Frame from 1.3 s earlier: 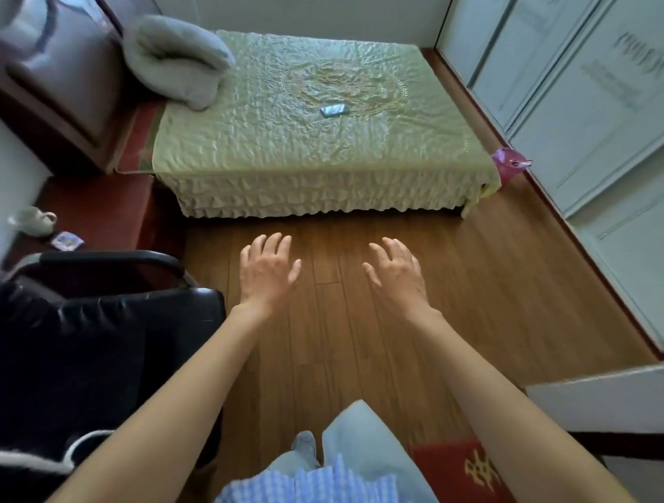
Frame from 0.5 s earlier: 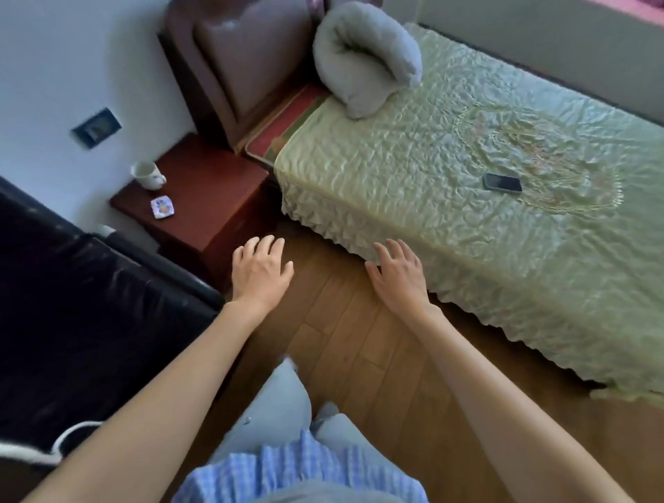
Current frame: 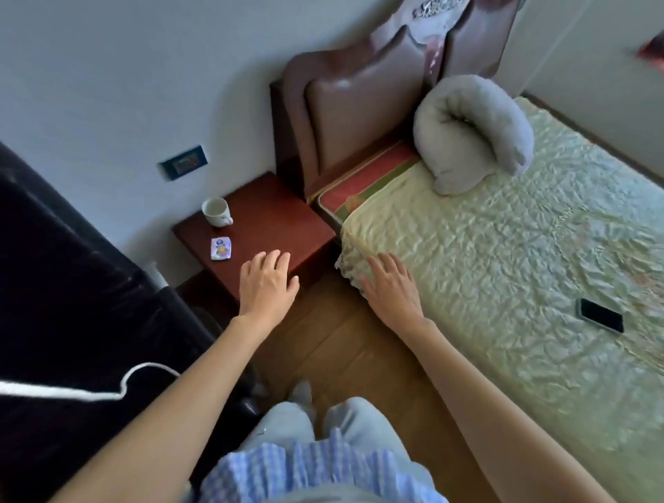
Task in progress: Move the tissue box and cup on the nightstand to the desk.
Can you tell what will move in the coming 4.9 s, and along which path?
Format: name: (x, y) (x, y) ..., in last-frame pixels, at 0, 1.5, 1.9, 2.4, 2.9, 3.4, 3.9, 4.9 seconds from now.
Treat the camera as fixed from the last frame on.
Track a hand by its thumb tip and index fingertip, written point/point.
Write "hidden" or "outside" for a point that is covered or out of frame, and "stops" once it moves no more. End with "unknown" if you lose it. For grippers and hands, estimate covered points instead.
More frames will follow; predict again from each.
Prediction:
small purple tissue pack: (221, 249) (221, 249) (222, 247) (222, 247) (207, 238) (187, 226) (227, 324) outside
white ceramic mug: (217, 213) (217, 213) (217, 213) (217, 211) (230, 207) (222, 188) (203, 256) outside
left hand: (293, 279)/(283, 256) (225, 246)/(205, 245) (233, 253)/(209, 248) (222, 252)/(216, 245) (206, 244)/(198, 236) (189, 233)/(176, 223) (234, 330)/(215, 327) outside
right hand: (364, 274)/(370, 255) (252, 217)/(250, 212) (236, 222)/(235, 215) (226, 218)/(230, 218) (230, 199)/(233, 198) (214, 171)/(213, 170) (192, 246)/(185, 246) outside

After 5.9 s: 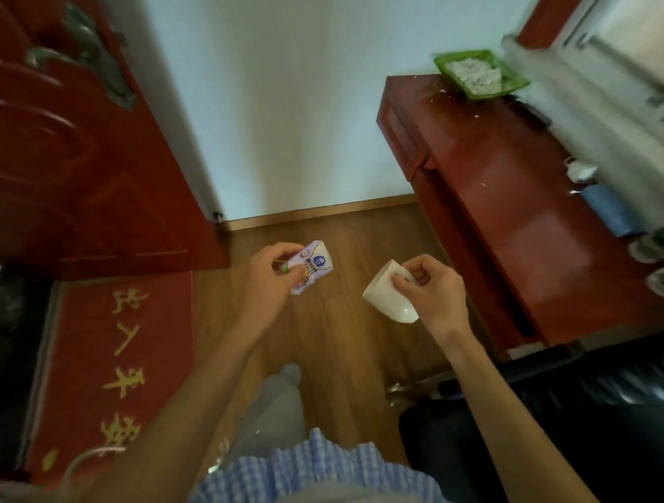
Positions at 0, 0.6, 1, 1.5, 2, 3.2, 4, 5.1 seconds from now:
small purple tissue pack: (308, 267) (410, 153) (468, 116) (504, 111) (519, 119) stops
white ceramic mug: (392, 292) (468, 193) (522, 149) (547, 130) (547, 118) (552, 122) (557, 122) (560, 124)
left hand: (300, 267)/(303, 249) (407, 150)/(412, 142) (465, 113)/(471, 106) (501, 108)/(510, 105) (514, 116)/(519, 114) (481, 144)/(489, 135) stops
right hand: (392, 278)/(400, 273) (478, 182)/(483, 180) (530, 144)/(535, 140) (554, 130)/(559, 128) (553, 123)/(557, 122) (563, 119)/(564, 124) (558, 126)/(559, 134) (548, 132)/(544, 138)

